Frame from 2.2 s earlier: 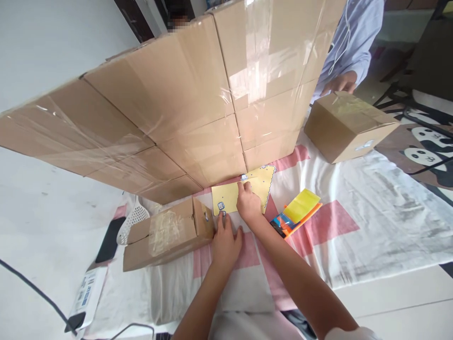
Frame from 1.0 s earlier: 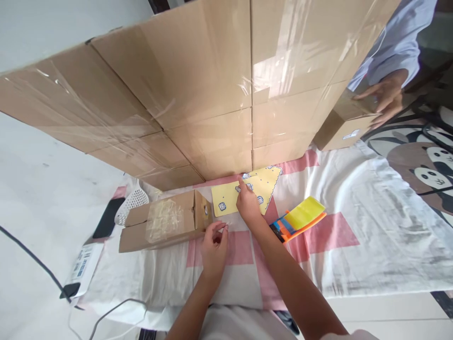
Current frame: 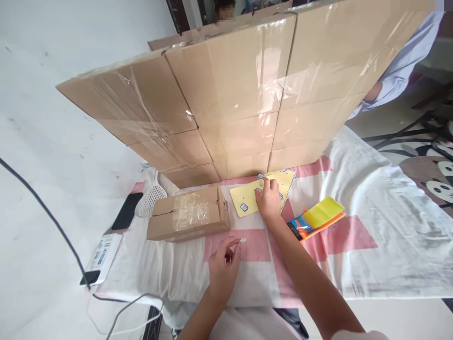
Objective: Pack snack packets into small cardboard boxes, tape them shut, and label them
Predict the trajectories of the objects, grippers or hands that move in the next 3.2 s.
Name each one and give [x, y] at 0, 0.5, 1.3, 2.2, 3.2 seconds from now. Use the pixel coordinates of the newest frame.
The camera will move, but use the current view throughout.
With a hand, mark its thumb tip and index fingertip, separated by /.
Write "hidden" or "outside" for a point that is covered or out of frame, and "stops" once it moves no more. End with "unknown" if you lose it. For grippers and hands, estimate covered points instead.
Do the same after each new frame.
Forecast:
small white and blue sticker: [243, 240] [232, 231] [235, 235] [226, 202] [224, 200]
left hand: [236, 244]/[238, 240] [229, 243]/[230, 236] [228, 239]/[231, 241] [166, 220]/[162, 213] [173, 218]/[172, 210]
right hand: [259, 188]/[260, 180] [233, 230]/[236, 241] [244, 235]/[239, 239] [229, 203]/[226, 206] [231, 217]/[221, 198]

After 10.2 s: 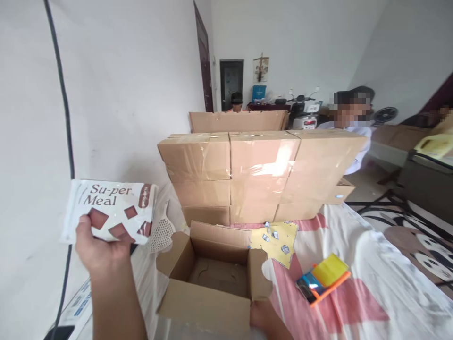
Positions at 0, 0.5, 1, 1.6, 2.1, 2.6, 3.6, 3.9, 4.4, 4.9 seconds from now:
small cardboard box: hidden hidden [219, 279] [215, 290] [214, 273] [211, 274] [211, 274] [210, 278] stops
white Su-per Meal snack packet: [110, 212] [229, 265] [215, 265] [215, 265] hidden hidden hidden hidden hidden hidden
orange and blue tape dispenser with yellow roll: [323, 279] [323, 279] [323, 279] [323, 279] [323, 279] [321, 275] [282, 285] [282, 287] [280, 289] [280, 291]
left hand: [93, 210]/[111, 201] [218, 271]/[228, 263] [218, 235]/[223, 224] [195, 327]/[193, 269] [197, 273]/[197, 268] [209, 294]/[205, 279] [232, 297]/[224, 269] outside [191, 326]/outside [135, 316]/[140, 315]

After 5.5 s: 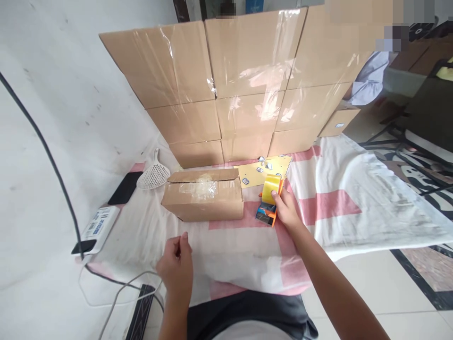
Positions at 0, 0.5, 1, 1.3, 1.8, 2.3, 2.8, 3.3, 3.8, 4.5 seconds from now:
orange and blue tape dispenser with yellow roll: [269, 199] [272, 203] [277, 201] [281, 199] [278, 205] [278, 208] [279, 208] [274, 209] [271, 212] [271, 212]
left hand: [181, 235]/[181, 239] [229, 236]/[231, 225] [272, 211]/[270, 213] [275, 214]/[273, 218] [277, 221]/[275, 222] [277, 225]/[274, 227] [276, 228]/[273, 233] [266, 233]/[267, 240] [263, 241]/[265, 249] [263, 248]/[265, 257]
right hand: [272, 190]/[265, 191] [273, 192]/[267, 199] [287, 192]/[282, 205] [289, 194]/[285, 206] [272, 196]/[265, 196] [276, 191]/[270, 199] [270, 198]/[264, 198] [271, 197]/[266, 195] [277, 188]/[267, 195] [282, 189]/[270, 197]

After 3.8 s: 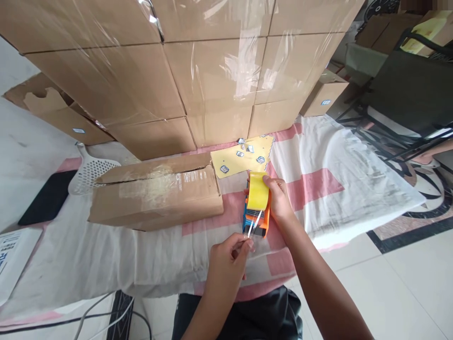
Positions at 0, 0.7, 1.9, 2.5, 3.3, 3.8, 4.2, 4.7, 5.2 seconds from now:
orange and blue tape dispenser with yellow roll: [257, 204] [257, 204] hidden [258, 181] [252, 185] [254, 183] [256, 181] [266, 173] [271, 175]
left hand: [250, 239]/[252, 247] [250, 246]/[253, 255] [253, 200]/[254, 204] [257, 203]/[258, 210] [251, 210]/[253, 215] [247, 207]/[248, 214] [251, 206]/[253, 213] [252, 207]/[251, 217] [246, 201]/[246, 211]

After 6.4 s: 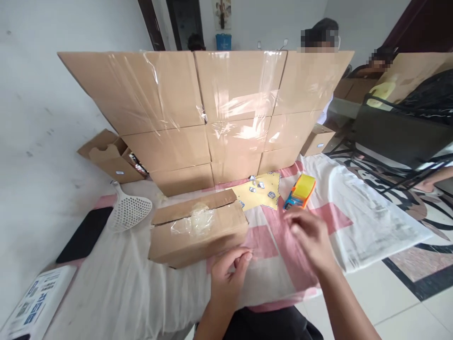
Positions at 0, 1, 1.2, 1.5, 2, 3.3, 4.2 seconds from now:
small cardboard box: [198, 230] [198, 230] [201, 226] [202, 225] [202, 228] [198, 225] [188, 228]
small white and blue sticker: [260, 185] [260, 185] [260, 185] hidden hidden [262, 182] [234, 213]
strip of clear tape: [260, 252] [200, 224] [212, 215] [210, 213] [205, 213] [204, 211] [195, 215]
left hand: [246, 253]/[253, 254] [173, 254]/[172, 248] [205, 243]/[208, 230] [210, 242]/[212, 227] [210, 245]/[214, 229] [206, 238]/[208, 224] [196, 243]/[193, 233]
right hand: [285, 220]/[284, 220] [228, 199]/[237, 207] [230, 202]/[236, 213] [226, 201]/[232, 217] [224, 207]/[235, 190] [267, 181]/[263, 184] [242, 215]/[236, 216]

